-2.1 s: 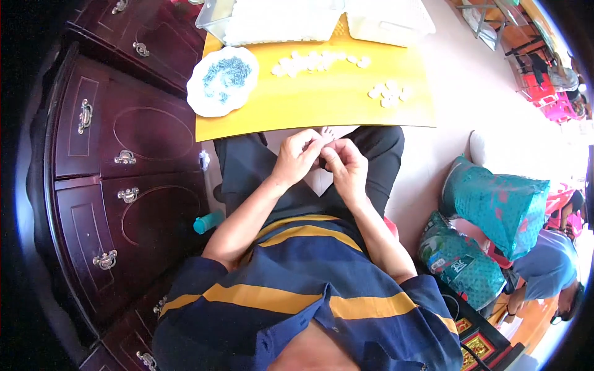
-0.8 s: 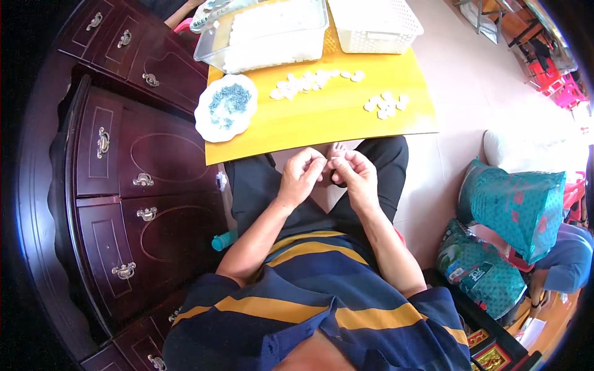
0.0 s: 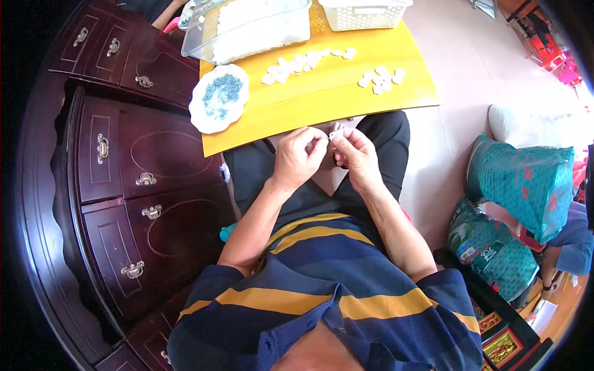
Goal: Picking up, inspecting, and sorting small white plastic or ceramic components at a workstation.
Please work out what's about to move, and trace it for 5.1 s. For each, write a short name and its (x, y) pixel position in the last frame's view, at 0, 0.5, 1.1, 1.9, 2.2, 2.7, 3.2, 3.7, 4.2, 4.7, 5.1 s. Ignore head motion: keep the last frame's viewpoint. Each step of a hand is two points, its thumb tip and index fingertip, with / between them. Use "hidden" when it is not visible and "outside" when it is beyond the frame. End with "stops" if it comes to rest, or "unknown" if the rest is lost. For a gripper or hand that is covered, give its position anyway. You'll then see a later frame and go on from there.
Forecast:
small white plastic component: (331, 135) (330, 136) (341, 128) (351, 123) (352, 122) (355, 122) (350, 124) (346, 126) (343, 128) stops
small white plastic component: (348, 56) (348, 56) (348, 56) (346, 63) (342, 79) (333, 121) (336, 126) (338, 129) (336, 133) (326, 126) (327, 127)
left hand: (323, 139)/(322, 139) (322, 139)/(323, 139) (329, 132)/(329, 125) (342, 70)/(342, 65) (335, 81)/(331, 80) (331, 118)/(333, 117) (335, 130)/(336, 125) (335, 132)/(333, 125) (337, 137)/(336, 128) (325, 129)/(325, 121) unknown
right hand: (336, 136)/(333, 137) (334, 136)/(332, 139) (345, 129)/(342, 130) (354, 124)/(352, 117) (355, 124)/(353, 119) (359, 123)/(356, 118) (353, 125)/(351, 117) (352, 127)/(350, 121) (352, 128)/(350, 122) (346, 129)/(342, 124) (341, 131)/(337, 125)

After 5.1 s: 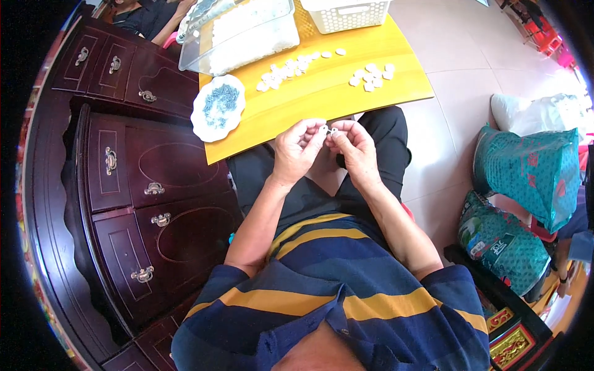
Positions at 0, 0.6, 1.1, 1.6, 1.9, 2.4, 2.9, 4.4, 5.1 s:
small white plastic component: (320, 128) (322, 128) (328, 130) (327, 133) (327, 135) (329, 136) hidden hidden hidden
right hand: (336, 131)/(332, 126) (333, 133)/(330, 127) (331, 134)/(329, 129) (332, 134)/(326, 134) (335, 132)/(330, 134) (337, 131)/(330, 134) (340, 132)/(336, 133) (349, 125)/(342, 128) (349, 94)/(346, 93)

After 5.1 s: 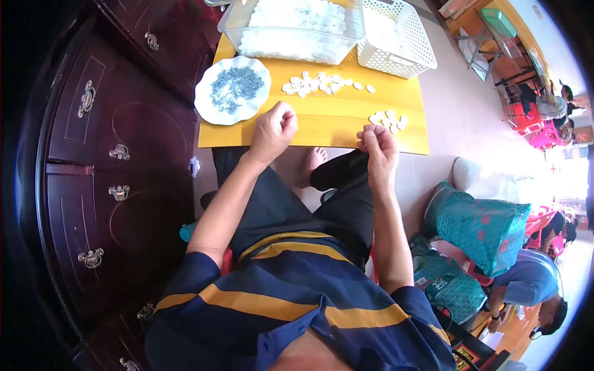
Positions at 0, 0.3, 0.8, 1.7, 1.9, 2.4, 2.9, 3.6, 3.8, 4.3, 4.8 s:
left hand: (290, 118)/(290, 117) (295, 124)/(296, 120) (294, 122)/(295, 118) (299, 124)/(299, 121) (297, 124)/(297, 122) (306, 130)/(306, 127) (323, 163)/(324, 159) (325, 161)/(328, 154) stops
right hand: (369, 131)/(365, 129) (334, 104)/(333, 101) (305, 111)/(304, 103) (309, 114)/(312, 112) (307, 114)/(311, 112) (323, 131)/(323, 132) (330, 166)/(330, 169) (331, 164)/(331, 159) stops

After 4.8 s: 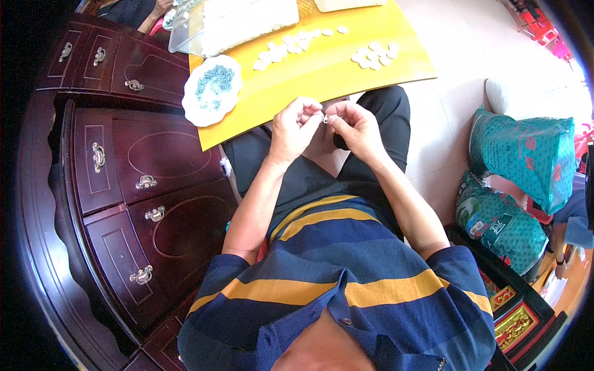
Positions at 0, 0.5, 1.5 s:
small white plastic component: (326, 119) (326, 119) (341, 103)
right hand: (330, 117)/(328, 113) (330, 118)/(329, 112) (345, 102)/(347, 96)

